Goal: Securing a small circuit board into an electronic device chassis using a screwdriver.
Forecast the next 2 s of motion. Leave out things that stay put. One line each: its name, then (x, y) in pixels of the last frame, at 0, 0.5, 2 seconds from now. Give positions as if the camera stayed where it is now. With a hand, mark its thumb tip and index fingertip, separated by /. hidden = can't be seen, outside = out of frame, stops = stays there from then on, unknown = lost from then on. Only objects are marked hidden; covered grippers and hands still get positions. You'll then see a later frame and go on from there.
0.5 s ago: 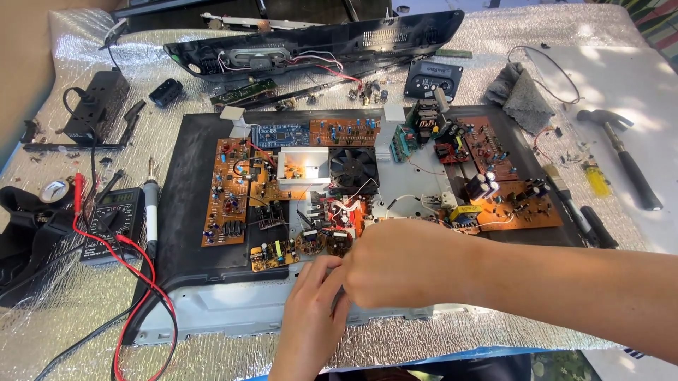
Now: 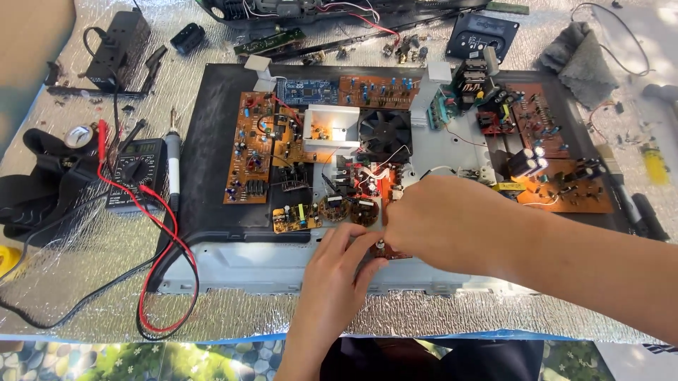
right hand: (426, 226)/(440, 246) (429, 231)/(435, 246) (420, 232)/(419, 243)

